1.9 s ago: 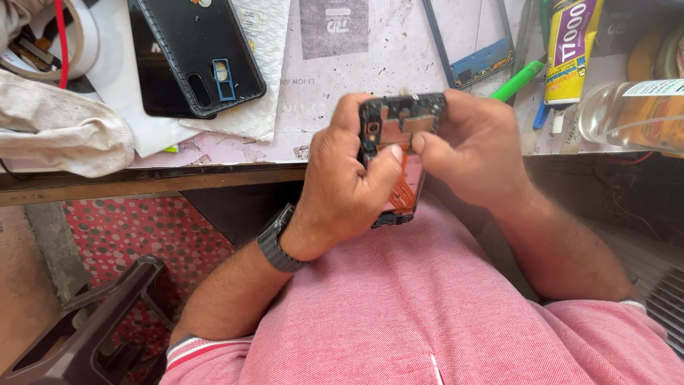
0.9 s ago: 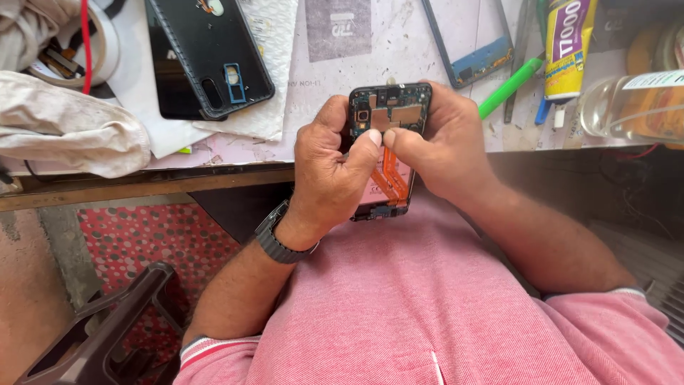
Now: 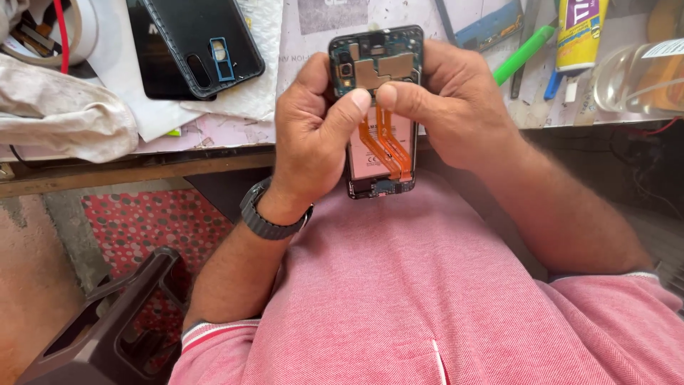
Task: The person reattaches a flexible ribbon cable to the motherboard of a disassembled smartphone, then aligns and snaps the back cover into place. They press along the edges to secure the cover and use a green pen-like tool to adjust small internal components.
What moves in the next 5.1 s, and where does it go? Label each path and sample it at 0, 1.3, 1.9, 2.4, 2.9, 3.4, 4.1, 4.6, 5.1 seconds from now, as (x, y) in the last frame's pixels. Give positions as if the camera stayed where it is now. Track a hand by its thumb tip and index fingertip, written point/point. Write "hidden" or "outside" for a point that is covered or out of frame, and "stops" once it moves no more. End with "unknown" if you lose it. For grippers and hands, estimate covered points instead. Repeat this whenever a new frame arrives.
disassembled smartphone: (379, 115) (355, 87) (353, 87) (358, 73) (360, 92) (306, 73) (339, 40) (335, 39) (357, 51)
blue phone back frame: (474, 11) (474, 11) (474, 11) (474, 11) (474, 11) outside outside outside outside
left hand: (363, 96)/(366, 84) (356, 107)/(343, 82) (351, 104)/(339, 74) (355, 100)/(344, 63) (324, 90)/(357, 40) (254, 66)/(332, 22) (300, 30)/outside (298, 27)/outside (299, 31)/(387, 5)
right hand: (387, 98)/(374, 76) (398, 150)/(380, 121) (402, 146)/(380, 123) (412, 144)/(389, 115) (398, 104)/(385, 100) (469, 22)/outside (500, 12)/outside (555, 18)/outside outside/(502, 7)

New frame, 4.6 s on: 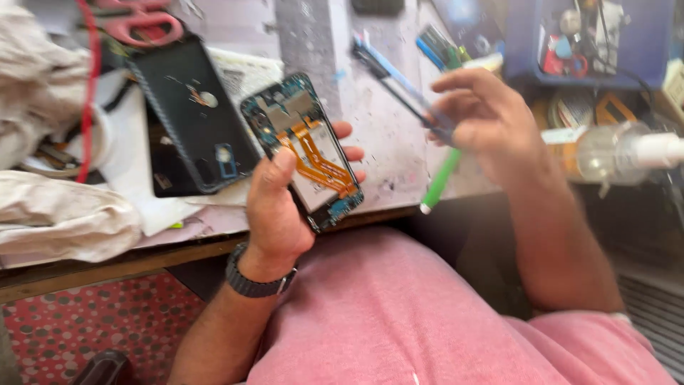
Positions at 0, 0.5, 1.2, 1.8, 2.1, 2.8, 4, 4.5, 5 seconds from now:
disassembled smartphone: (303, 153) (320, 160) (303, 159) (311, 147) (313, 147) (317, 147) (352, 172) (342, 182) (358, 180)
blue phone back frame: (404, 91) (421, 103) (325, 136) (301, 144) (303, 145) (309, 144) (354, 177) (342, 188) (362, 188)
small blue tape strip: (340, 75) (340, 83) (318, 79) (301, 76) (304, 77) (307, 70) (313, 88) stops
left hand: (278, 149)/(321, 119) (277, 151)/(338, 127) (235, 165)/(309, 119) (245, 164)/(319, 116) (252, 166)/(316, 116) (275, 167)/(318, 113) (306, 185)/(292, 170) (305, 197)/(296, 184) (338, 195)/(328, 180)
right hand: (449, 135)/(437, 89) (496, 112)/(415, 126) (354, 197)/(360, 136) (335, 205)/(341, 134) (335, 205)/(340, 136) (337, 206)/(343, 138) (386, 182)/(396, 169) (389, 189)/(392, 170) (388, 188)/(394, 173)

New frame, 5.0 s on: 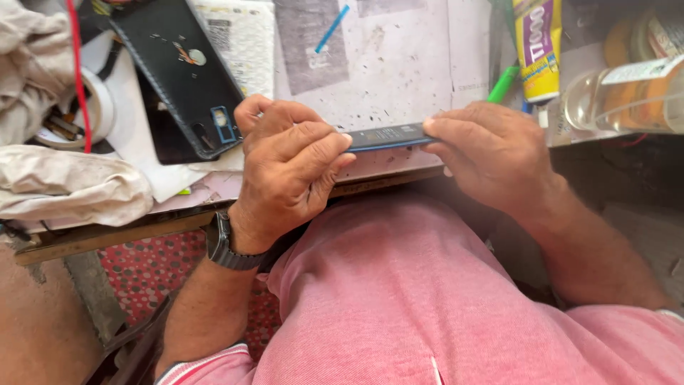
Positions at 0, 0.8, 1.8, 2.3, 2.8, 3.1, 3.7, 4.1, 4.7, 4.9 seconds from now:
disassembled smartphone: (387, 135) (403, 130) (426, 147) (415, 154) (413, 158) (412, 160) (413, 171) (398, 156) (343, 129) (338, 128)
blue phone back frame: (387, 144) (404, 137) (425, 152) (414, 159) (413, 162) (412, 164) (412, 186) (397, 168) (343, 132) (338, 133)
left hand: (363, 153)/(351, 136) (395, 146)/(379, 132) (410, 161)/(412, 130) (409, 179)/(407, 142) (413, 180)/(409, 142) (410, 185)/(407, 146) (402, 214)/(405, 159) (375, 182)/(373, 147) (347, 140)/(337, 117) (339, 139)/(330, 120)
right hand: (425, 142)/(432, 123) (424, 143)/(433, 120) (442, 169)/(444, 150) (425, 172)/(434, 139) (425, 173)/(432, 138) (429, 172)/(433, 139) (431, 185)/(435, 157) (417, 183)/(431, 141) (383, 141)/(373, 127) (357, 146)/(355, 125)

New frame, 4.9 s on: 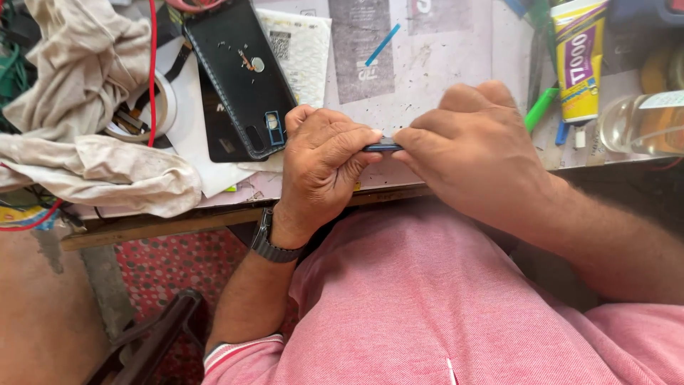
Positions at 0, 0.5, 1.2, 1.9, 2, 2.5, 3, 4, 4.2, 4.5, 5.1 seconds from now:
disassembled smartphone: (385, 144) (404, 139) (429, 139) (444, 138) (443, 138) (447, 139) (448, 141) (466, 174) (458, 174) (451, 174) (458, 173)
blue phone back frame: (385, 149) (404, 149) (429, 148) (444, 147) (443, 147) (447, 149) (448, 152) (464, 190) (455, 191) (449, 193) (456, 192)
left hand: (385, 154)/(378, 136) (393, 151)/(385, 135) (411, 150)/(400, 141) (411, 154)/(400, 142) (411, 155)/(400, 145) (411, 157)/(399, 147) (421, 157)/(408, 147) (464, 201)/(457, 162) (458, 204)/(446, 169) (454, 205)/(442, 173) (451, 206)/(438, 175)
right hand: (401, 162)/(401, 142) (429, 158)/(431, 136) (453, 161)/(460, 134) (486, 152)/(492, 133) (483, 150)/(490, 134) (497, 153)/(499, 134) (493, 161)/(501, 137) (471, 201)/(485, 163) (465, 199)/(477, 165) (458, 200)/(471, 171) (470, 202)/(479, 172)

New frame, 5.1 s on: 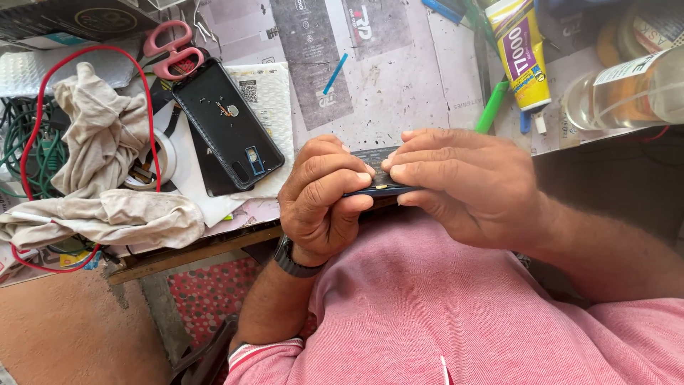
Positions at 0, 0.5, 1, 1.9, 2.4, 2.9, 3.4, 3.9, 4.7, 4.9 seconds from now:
disassembled smartphone: (381, 174) (381, 169) (354, 141) (315, 141) (345, 172) (341, 172) (342, 171) (383, 158) (356, 160) (360, 162)
blue phone back frame: (382, 191) (386, 180) (352, 145) (356, 186) (359, 206) hidden hidden hidden (376, 184) (378, 188)
left hand: (375, 204)/(365, 179) (364, 195)/(356, 168) (270, 128)/(303, 123) (270, 128)/(287, 78) (307, 155)/(339, 125) (304, 153)/(339, 130) (307, 152)/(339, 131) (373, 211)/(333, 172) (364, 196)/(350, 181) (365, 197)/(354, 184)
right hand: (396, 198)/(399, 171) (397, 183)/(395, 160) (386, 161)/(385, 145) (370, 204)/(370, 130) (374, 191)/(387, 157) (365, 205)/(368, 189) (370, 202)/(374, 186) (398, 182)/(396, 171) (378, 188)/(378, 170) (377, 191)/(380, 168)

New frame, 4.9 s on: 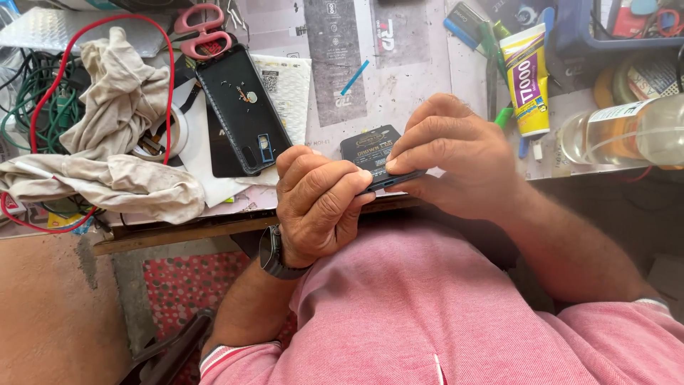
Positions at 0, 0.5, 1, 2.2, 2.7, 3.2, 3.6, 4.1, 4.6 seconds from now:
disassembled smartphone: (375, 156) (375, 162) (386, 165) (365, 178) (329, 211) (275, 262) (265, 263) (270, 246) (277, 244)
blue phone back frame: (389, 183) (385, 189) hidden (371, 175) (334, 207) (281, 256) (270, 257) (280, 236) (280, 237)
left hand: (376, 190)/(367, 175) (374, 199)/(363, 180) (358, 218)/(350, 181) (360, 193)/(369, 179) (332, 228)/(332, 204) (266, 265)/(272, 247) (264, 272)/(269, 253) (279, 260)/(272, 234) (270, 251)/(269, 228)
right hand: (386, 187)/(393, 164) (393, 192)/(402, 169) (414, 198)/(413, 196) (396, 225)/(403, 209) (366, 245)/(362, 219) (296, 279)/(287, 265) (289, 283)/(284, 269) (286, 256)/(291, 244) (302, 249)/(298, 240)

